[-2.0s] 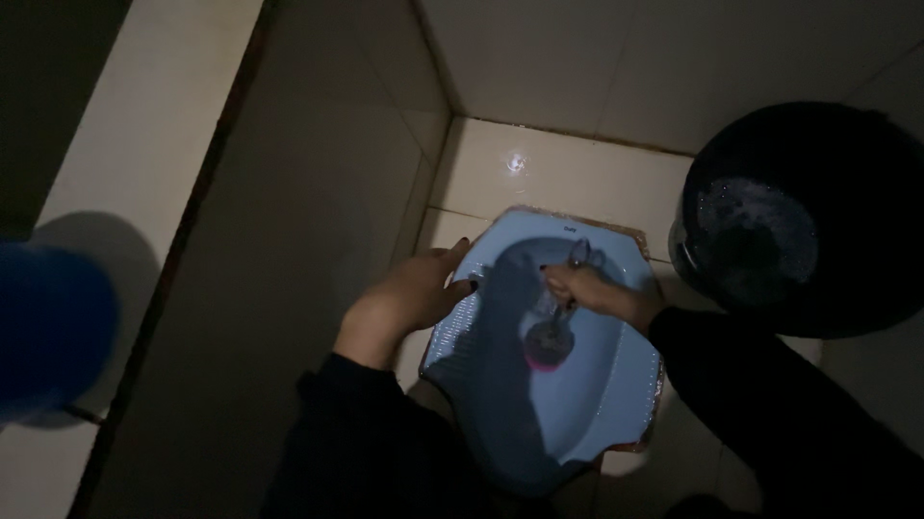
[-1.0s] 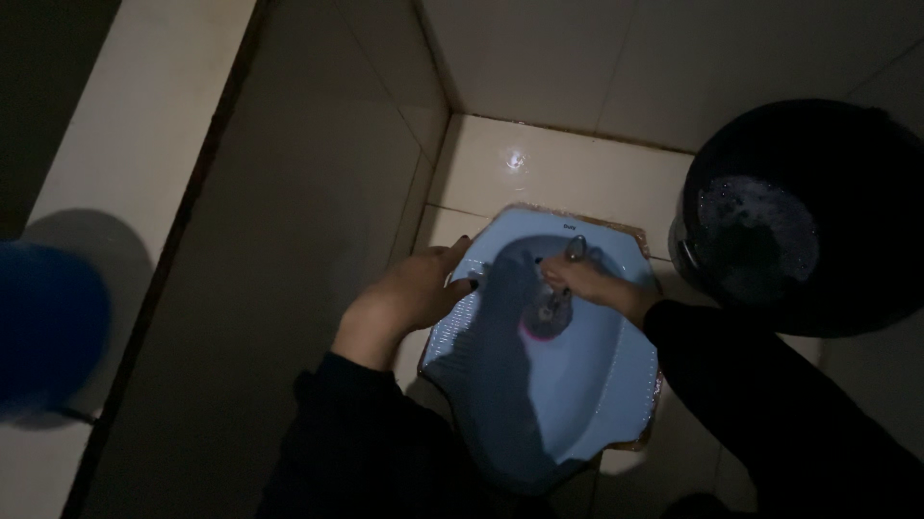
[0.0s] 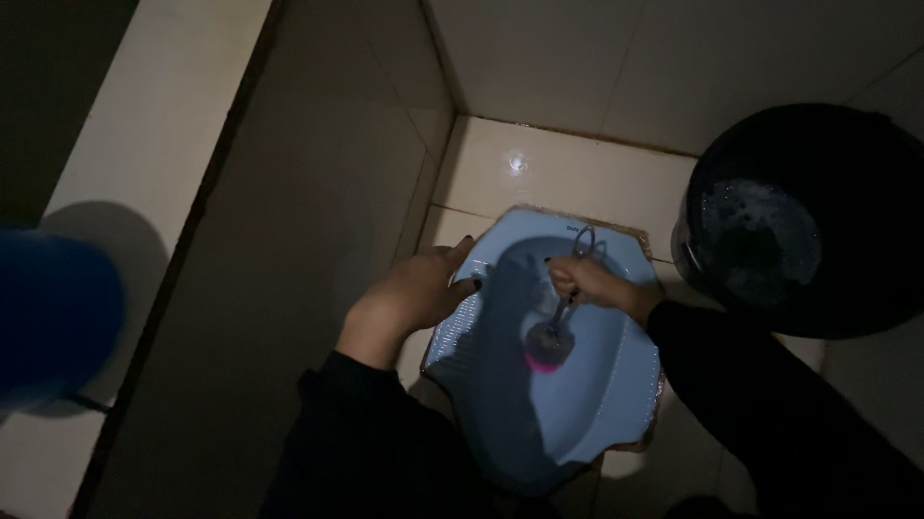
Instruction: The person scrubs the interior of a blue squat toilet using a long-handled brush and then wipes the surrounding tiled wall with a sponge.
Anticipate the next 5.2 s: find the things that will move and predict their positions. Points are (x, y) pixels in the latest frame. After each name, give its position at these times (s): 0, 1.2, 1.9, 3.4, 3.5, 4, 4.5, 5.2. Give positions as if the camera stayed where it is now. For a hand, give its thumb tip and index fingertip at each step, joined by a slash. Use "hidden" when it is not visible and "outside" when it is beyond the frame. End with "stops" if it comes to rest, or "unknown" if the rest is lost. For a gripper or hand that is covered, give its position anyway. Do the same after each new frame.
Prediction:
pink-tipped long-handled toilet brush: (560, 310) (544, 314) (550, 306) (552, 303) (554, 294) (553, 306) (554, 289) (544, 271)
left hand: (473, 283)/(469, 235) (473, 285)/(467, 238) (476, 287)/(471, 238) (477, 289)/(470, 243) (476, 291)/(470, 243) (475, 291)/(469, 243) (475, 292)/(468, 244) (454, 298)/(445, 249)
right hand: (549, 263)/(574, 274) (542, 257)/(562, 273) (538, 271)/(555, 280) (535, 262)/(553, 276) (536, 257)/(554, 272) (537, 264)/(556, 276) (546, 244)/(564, 260) (538, 225)/(555, 244)

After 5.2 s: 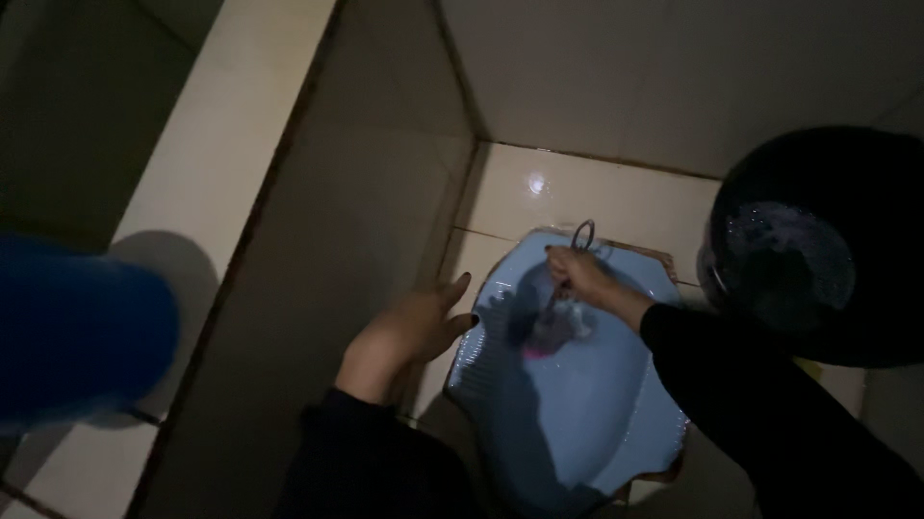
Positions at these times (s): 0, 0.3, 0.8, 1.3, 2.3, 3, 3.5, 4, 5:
pink-tipped long-handled toilet brush: (559, 296) (542, 276) (543, 283) (556, 282) (540, 293) (566, 284) (587, 282) (577, 276) (566, 271)
left hand: (470, 322)/(462, 274) (485, 329)/(478, 294) (473, 319)/(467, 281) (506, 314)/(499, 275) (519, 295)/(512, 292) (563, 297)/(570, 291) (550, 301)/(537, 281) (457, 290)/(460, 258) (451, 301)/(453, 297)
right hand: (553, 251)/(570, 269) (533, 253)/(546, 266) (537, 352)/(555, 351) (577, 364)/(567, 343) (566, 340)/(556, 312) (607, 320)/(592, 299) (619, 330)/(608, 302) (603, 324)/(594, 298) (612, 307)/(582, 276)

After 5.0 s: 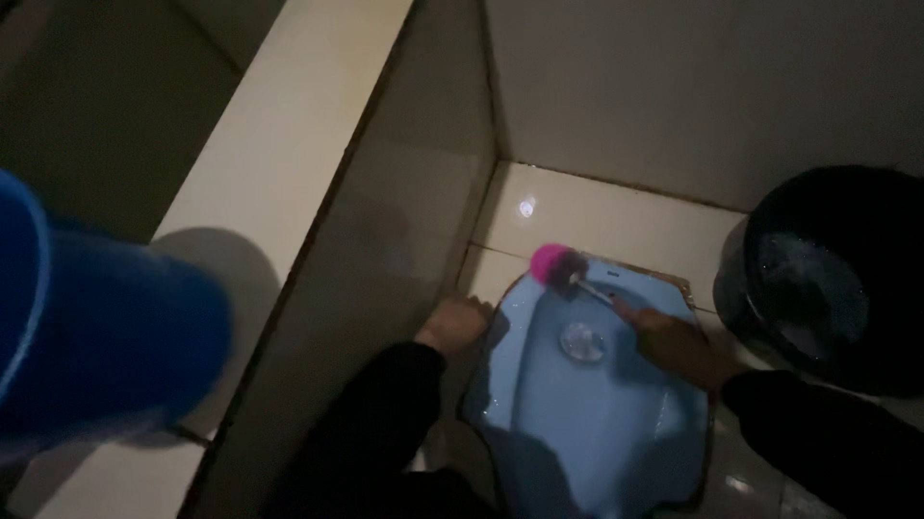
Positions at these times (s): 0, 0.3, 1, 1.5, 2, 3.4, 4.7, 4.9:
pink-tipped long-handled toilet brush: (595, 293) (572, 294) (550, 308) (565, 302) (586, 282) (570, 266) (541, 225) (544, 244)
left hand: (477, 319)/(477, 316) (471, 330)/(470, 328) (482, 333)/(483, 325) (484, 333)/(490, 322) (479, 334)/(485, 330) (483, 323)/(485, 316) (476, 326)/(475, 317) (483, 303)/(488, 273)
right hand: (642, 330)/(612, 298) (622, 324)/(592, 301) (608, 339)/(575, 310) (617, 332)/(586, 305) (626, 321)/(602, 286) (615, 305)/(585, 252) (576, 264)/(568, 250) (578, 262)/(554, 241)

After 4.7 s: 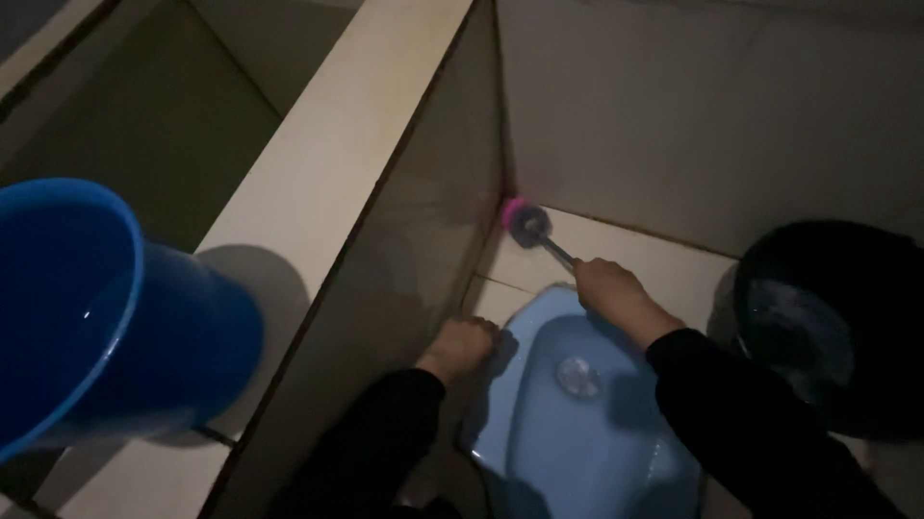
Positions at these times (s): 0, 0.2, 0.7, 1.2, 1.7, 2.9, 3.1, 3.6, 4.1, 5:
pink-tipped long-handled toilet brush: (556, 251) (560, 267) (523, 238) (515, 172) (524, 157) (518, 167) stops
black bucket: (832, 326) (832, 326) (832, 326) (832, 326) (832, 326) (803, 281) (842, 317) (820, 342) stops
yellow scrubbing sponge: hidden hidden hidden hidden hidden (821, 410) (821, 410) (821, 410) (853, 422) outside
left hand: (491, 345)/(490, 336) (502, 320)/(507, 292) (504, 249)/(509, 228) (508, 189)/(500, 155) (499, 176)/(487, 146) (530, 181)/(516, 160) (570, 190)/(561, 173) (590, 203)/(578, 184) (598, 200)/(585, 186) (712, 340)/(711, 338)
right hand: (590, 288)/(582, 275) (593, 284)/(571, 265) (520, 217)/(518, 207) (510, 124)/(514, 118) (530, 74)/(527, 64) (754, 211)/(744, 205) (922, 301)/(917, 302) (787, 454)/(802, 447) (790, 454)/(810, 449) (881, 168)/(923, 147)

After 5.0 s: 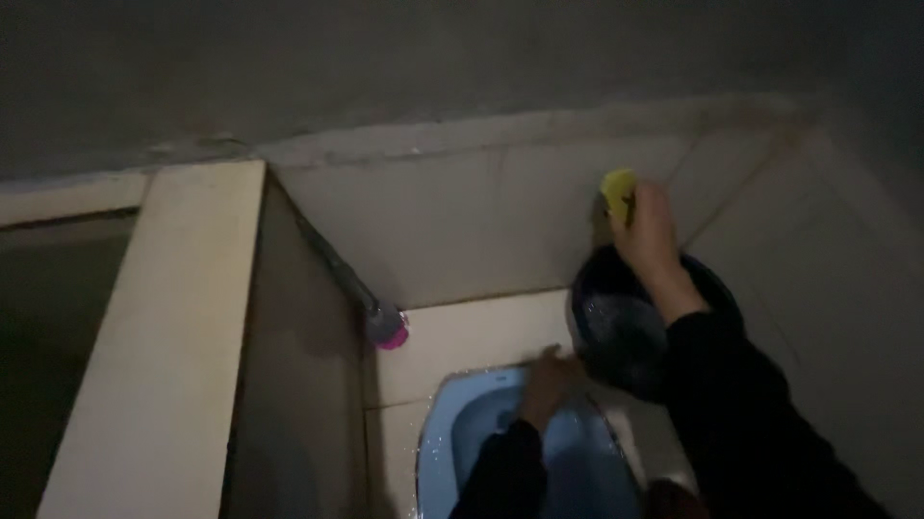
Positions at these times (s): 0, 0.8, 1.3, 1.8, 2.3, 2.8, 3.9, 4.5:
black bucket: (642, 324) (599, 337) (517, 336) (517, 334) (517, 338) (502, 343) (509, 336) (509, 336)
yellow scrubbing sponge: (621, 198) (657, 179) (711, 173) (744, 142) (672, 160) (649, 175) (620, 333) (599, 345)
left hand: (582, 367)/(581, 364) (529, 337)/(518, 342) (435, 344)/(430, 358) (437, 345)/(433, 353) (439, 357)/(435, 357) (421, 357)/(411, 363) (461, 442)/(433, 389) (563, 433)/(553, 393)
right hand: (615, 213)/(630, 193) (618, 199)/(631, 183) (648, 199)/(667, 180) (654, 184)/(671, 161) (612, 197)/(609, 186) (609, 206)/(605, 189) (576, 368)/(577, 364) (584, 384)/(568, 377)

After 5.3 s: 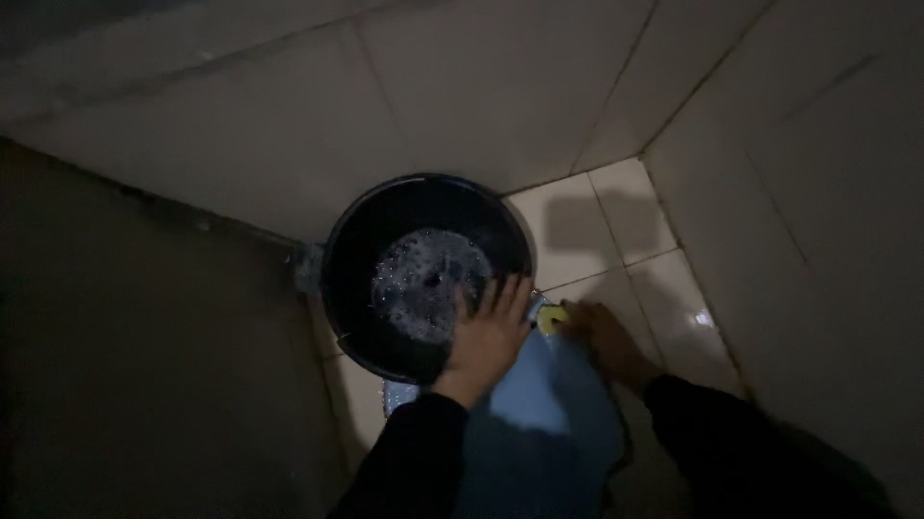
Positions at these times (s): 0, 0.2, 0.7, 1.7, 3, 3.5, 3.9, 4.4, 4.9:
yellow scrubbing sponge: (553, 319) (537, 300) (548, 300) (560, 314) (617, 224) (597, 184) (587, 187) (622, 173) (641, 185)
left hand: (526, 325)/(525, 278) (513, 331)/(513, 285) (505, 338)/(511, 305) (496, 348)/(504, 316) (502, 376)/(499, 325) (490, 349)/(504, 294) (499, 349)/(507, 291) (492, 353)/(506, 291) (501, 346)/(504, 301)
right hand: (572, 336)/(554, 320) (542, 317)/(529, 303) (565, 321)/(547, 302) (577, 337)/(563, 317) (618, 248)/(620, 226) (591, 217)/(589, 194) (597, 213)/(591, 199) (613, 214)/(607, 193) (623, 225)/(616, 203)

